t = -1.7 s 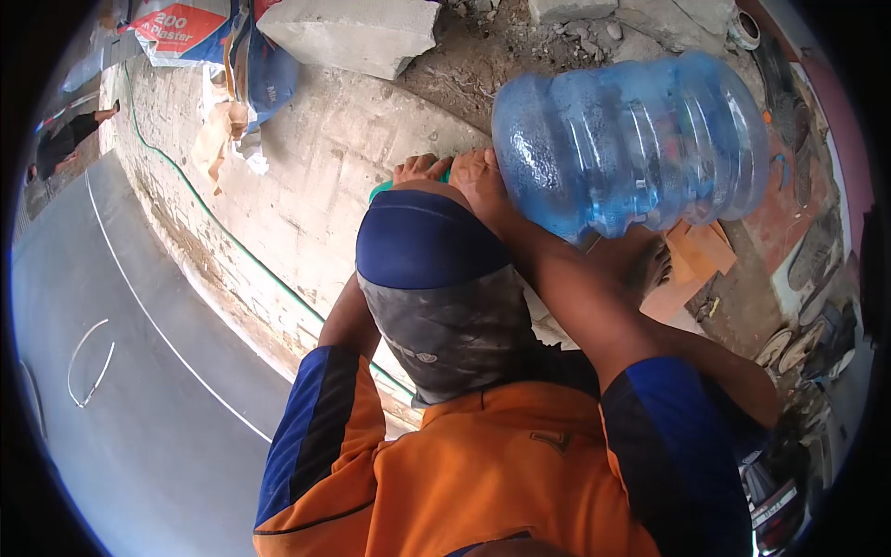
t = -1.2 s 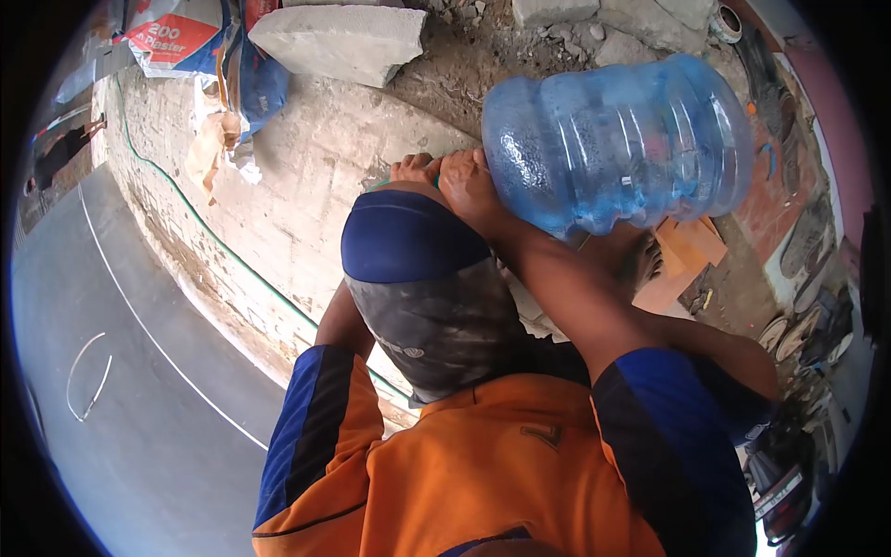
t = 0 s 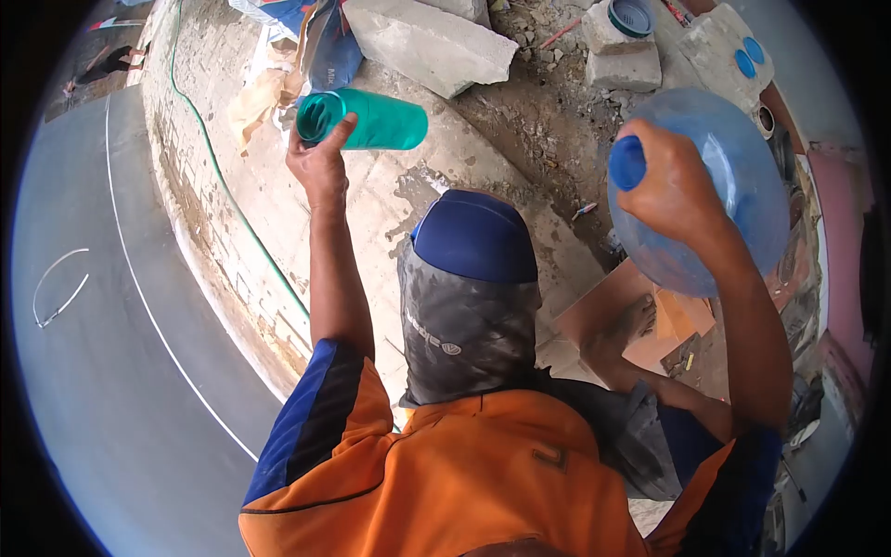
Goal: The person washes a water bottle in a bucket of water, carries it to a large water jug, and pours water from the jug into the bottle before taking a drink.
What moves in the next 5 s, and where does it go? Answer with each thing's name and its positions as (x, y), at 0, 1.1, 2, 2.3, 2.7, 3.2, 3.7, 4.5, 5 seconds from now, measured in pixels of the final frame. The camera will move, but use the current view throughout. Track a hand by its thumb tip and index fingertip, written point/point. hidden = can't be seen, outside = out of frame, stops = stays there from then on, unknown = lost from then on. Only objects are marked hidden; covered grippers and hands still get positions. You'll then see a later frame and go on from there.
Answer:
green plastic water bottle: (363, 120) (454, 17) (501, 10) outside outside outside (349, 48) (433, 156) (428, 155)
large translucent blue water jug: (700, 192) (805, 256) (806, 260) (801, 255) (797, 249) (805, 251) (782, 242) (775, 250) (776, 249)
left hand: (352, 117)/(325, 101) outside outside outside unknown
right hand: (632, 176)/(626, 146) (820, 254)/(834, 215) (824, 263)/(838, 222) (821, 261)/(835, 218) (818, 254)/(831, 210) (819, 254)/(833, 213) (819, 250)/(828, 200) (833, 271)/(843, 224) (829, 270)/(839, 222)

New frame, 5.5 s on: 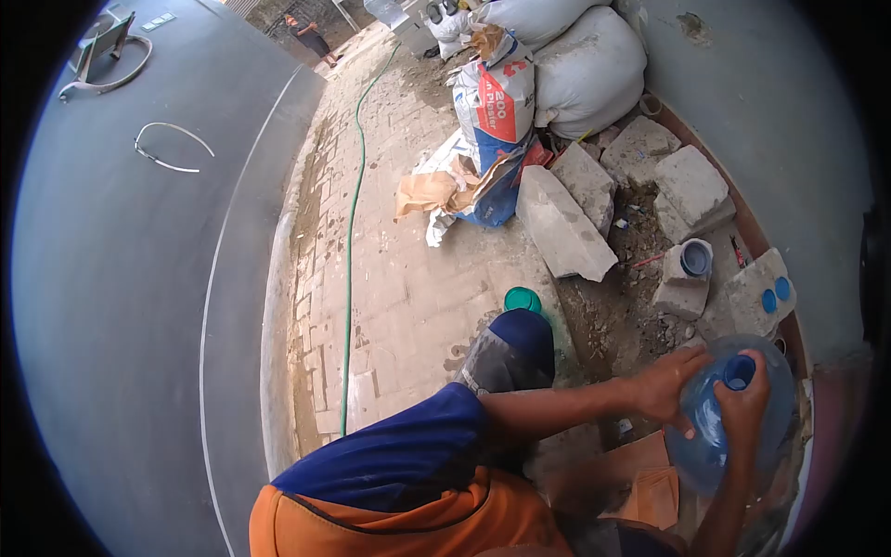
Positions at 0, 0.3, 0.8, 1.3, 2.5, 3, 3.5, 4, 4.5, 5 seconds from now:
large translucent blue water jug: (728, 414) (734, 415) (722, 417) (688, 417) (643, 386) (628, 372) (628, 369) stops
left hand: (682, 434)/(709, 356) (704, 419)/(714, 368) (706, 412)/(709, 353) (658, 413)/(677, 349) (581, 336)/(599, 337) (564, 324)/(581, 324) stops
right hand: (723, 381)/(743, 352) (689, 375)/(732, 341) (804, 402)/(798, 413) (757, 426)/(744, 426) (734, 388)/(724, 394) (729, 369)/(723, 377) (726, 357)/(725, 365) (722, 351)/(724, 356) (726, 345)/(730, 353) (728, 341)/(734, 348)

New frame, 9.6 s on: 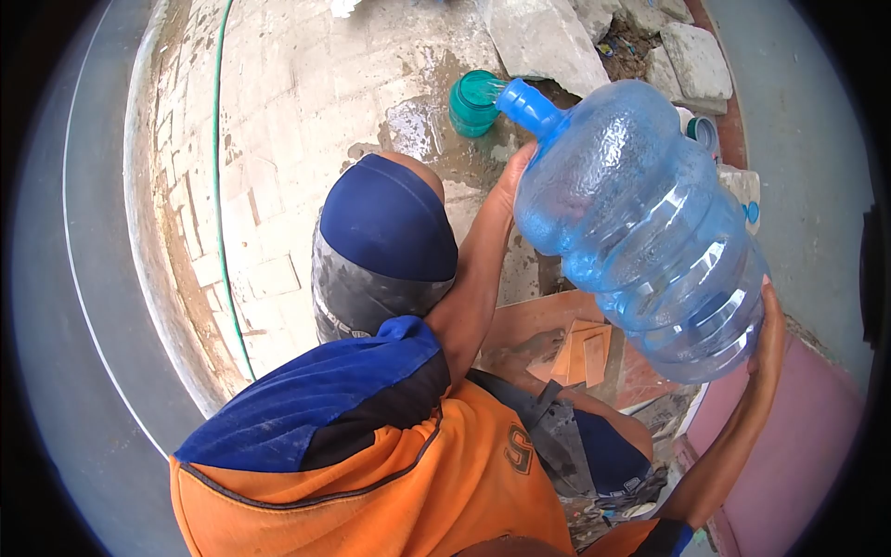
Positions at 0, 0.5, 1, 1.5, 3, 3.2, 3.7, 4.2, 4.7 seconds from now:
large translucent blue water jug: (639, 228) (637, 228) (637, 229) (634, 228) (631, 226) (631, 224) (631, 224) (628, 222) (635, 252)
left hand: (544, 137)/(571, 140) (542, 136)/(567, 141) (542, 138)/(568, 143) (540, 138)/(567, 142) (537, 136)/(565, 139) (536, 133)/(564, 136) (538, 135)/(563, 137) (533, 128)/(556, 134) (596, 145)/(608, 152)

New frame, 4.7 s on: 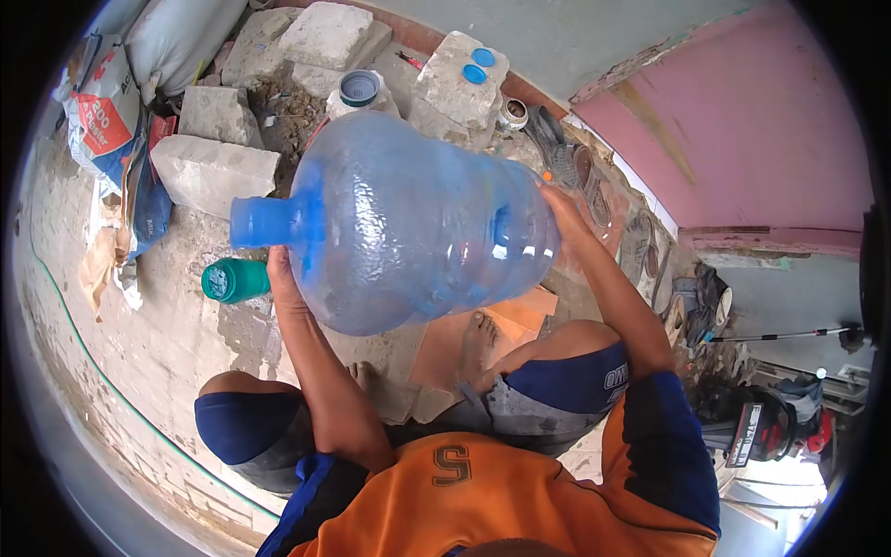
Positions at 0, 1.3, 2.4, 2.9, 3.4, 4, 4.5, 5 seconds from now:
green plastic water bottle: (237, 280) (237, 280) (237, 280) (237, 280) (237, 280) (233, 275) (232, 270) (216, 251)
large translucent blue water jug: (418, 224) (492, 192) (575, 185) (580, 179) stops
left hand: (273, 235)/(297, 216) (433, 178)/(410, 169) (441, 196)/(410, 134) (284, 390)/(315, 389) (158, 258)/(151, 271) (247, 275)/(204, 278) (243, 270)/(204, 266) (234, 260)/(198, 246)
right hand: (537, 183)/(527, 186) (595, 115)/(573, 124) (656, 197)/(645, 193) (562, 433)/(533, 422) (712, 255)/(690, 258) (554, 255)/(561, 239) (546, 258)/(558, 244) (556, 261)/(562, 245)

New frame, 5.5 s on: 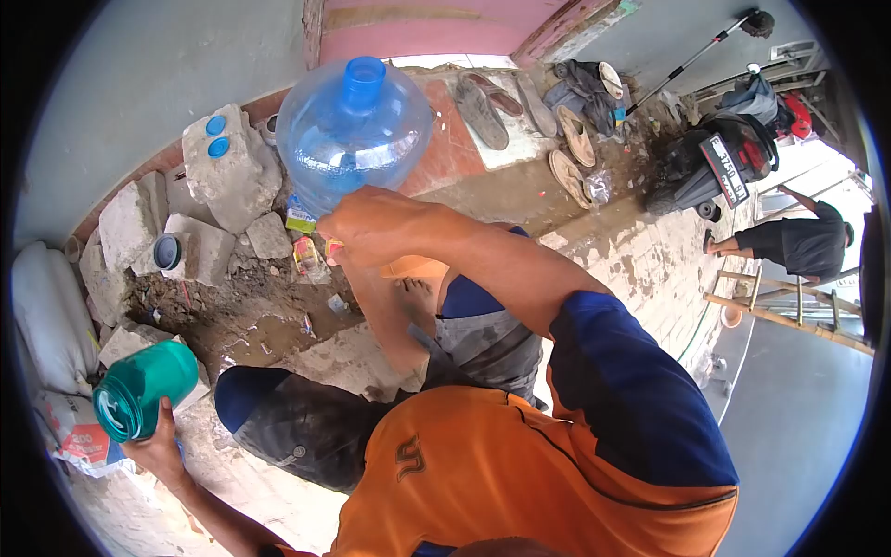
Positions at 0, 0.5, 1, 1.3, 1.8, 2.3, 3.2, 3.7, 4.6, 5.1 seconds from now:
green plastic water bottle: (146, 389) (177, 377) (276, 483) (249, 535) hidden hidden hidden hidden (114, 370) (145, 402)
left hand: (156, 399)/(121, 393) (259, 426)/(123, 301) (322, 444)/(183, 385) (256, 445)/(144, 452) unknown
right hand: (344, 258)/(346, 240) (356, 256)/(352, 231) (362, 264)/(355, 241) (360, 269)/(355, 244) (349, 274)/(342, 242) (340, 277)/(333, 244) (342, 299)/(337, 262) (335, 295)/(331, 259) (280, 264)/(263, 235) (167, 272)/(144, 238)

